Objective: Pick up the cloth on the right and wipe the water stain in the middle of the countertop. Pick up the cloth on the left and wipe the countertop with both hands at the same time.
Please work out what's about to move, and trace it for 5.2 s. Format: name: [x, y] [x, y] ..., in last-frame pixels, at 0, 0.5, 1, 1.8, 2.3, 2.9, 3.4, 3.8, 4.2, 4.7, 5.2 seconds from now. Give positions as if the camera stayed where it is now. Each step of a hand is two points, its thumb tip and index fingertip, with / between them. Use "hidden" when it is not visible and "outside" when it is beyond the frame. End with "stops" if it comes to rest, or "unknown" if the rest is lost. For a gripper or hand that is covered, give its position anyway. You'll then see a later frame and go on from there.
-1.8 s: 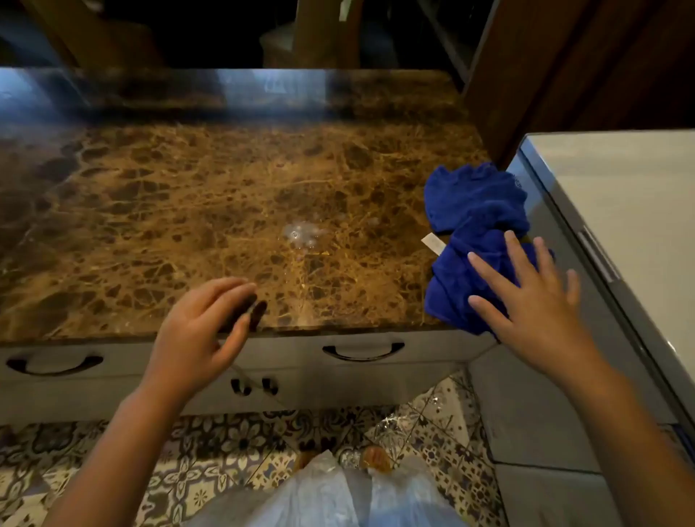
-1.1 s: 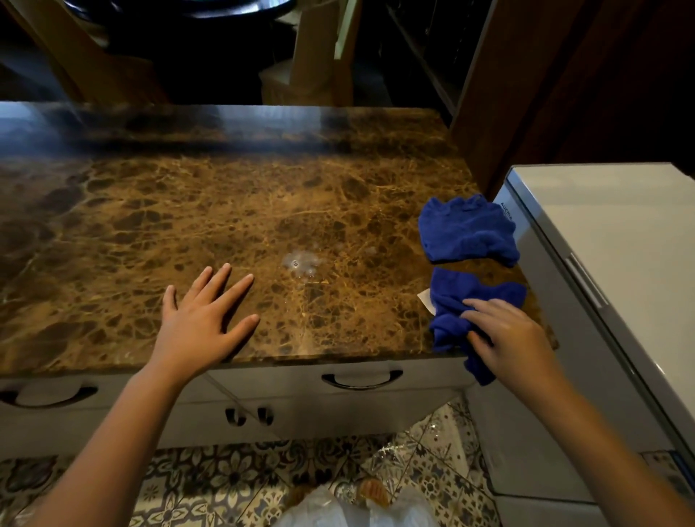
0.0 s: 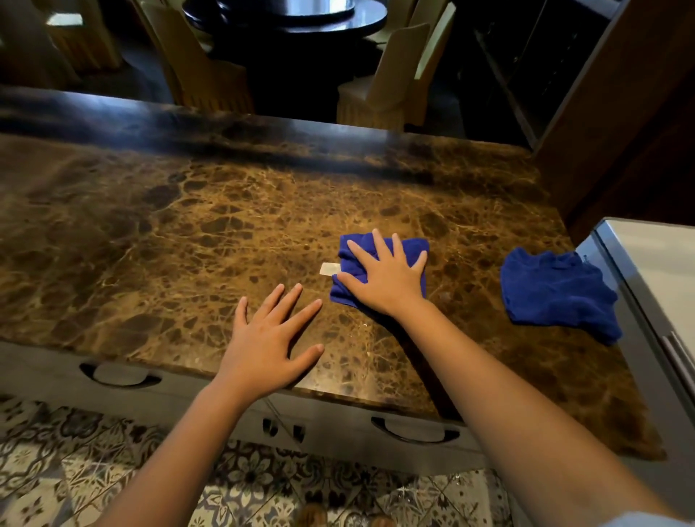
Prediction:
blue cloth with white tag: [380, 271] [404, 378] [421, 337] [553, 389] [578, 386] [591, 392] [596, 391] [598, 391] [616, 397] [606, 398] [594, 392]
blue cloth: [558, 291] [558, 291] [558, 291] [558, 291] [558, 291] [558, 291] [567, 290] [562, 295] [515, 264] [327, 254] [322, 255]
left hand: [322, 341]/[321, 296] [320, 343]/[320, 297] [321, 342]/[320, 296] [322, 345]/[319, 296] [323, 346]/[319, 294] [380, 303]/[378, 266] [572, 306]/[587, 282] [564, 305]/[571, 289] [512, 263]/[521, 243] [320, 262]/[326, 248] [326, 269]/[335, 245]
right hand: [336, 274]/[349, 242] [364, 406]/[362, 354] [392, 341]/[402, 296] [562, 397]/[559, 366] [557, 416]/[558, 361] [551, 396]/[547, 347] [549, 395]/[545, 348] [550, 396]/[546, 349] [524, 372]/[513, 327] [500, 353]/[489, 314] [514, 365]/[517, 320]

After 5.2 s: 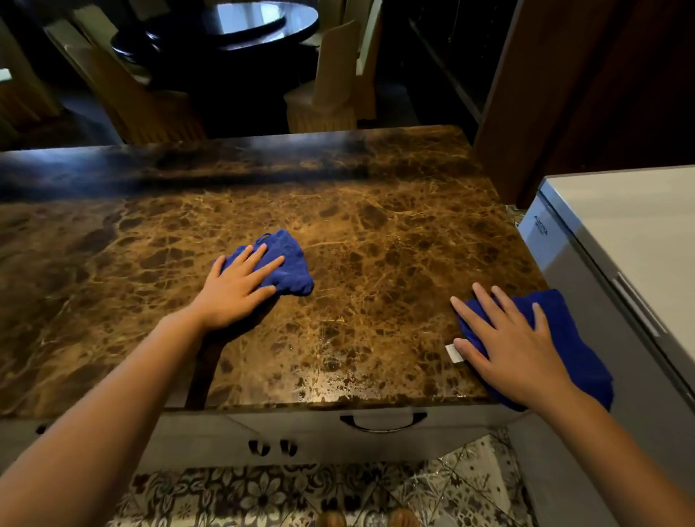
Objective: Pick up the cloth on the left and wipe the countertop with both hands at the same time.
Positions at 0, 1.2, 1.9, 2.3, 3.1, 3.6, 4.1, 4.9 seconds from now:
blue cloth: [267, 267] [310, 396] [302, 256] [357, 326] [301, 288] [365, 268] [420, 345] [407, 443]
left hand: [271, 281]/[278, 256] [322, 423]/[339, 384] [324, 258]/[325, 229] [374, 338]/[392, 304] [307, 282]/[312, 258] [392, 277]/[394, 241] [450, 371]/[463, 321] [418, 481]/[442, 450]
right hand: [456, 338]/[456, 294] [460, 338]/[457, 297] [466, 335]/[472, 294] [467, 336]/[470, 294] [490, 331]/[485, 291] [484, 333]/[484, 296] [488, 331]/[485, 296] [490, 330]/[486, 296]

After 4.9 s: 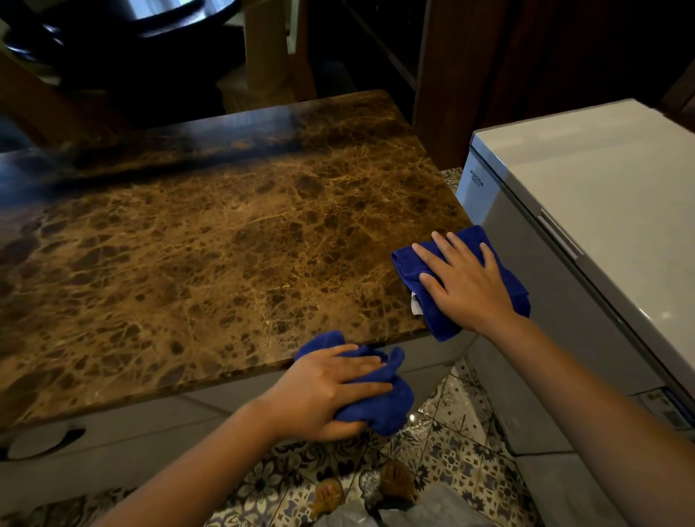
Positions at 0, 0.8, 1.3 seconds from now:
blue cloth: [358, 382] [414, 215] [420, 213]
left hand: [370, 411]/[390, 382] [420, 211]/[428, 192] [395, 241]/[413, 206]

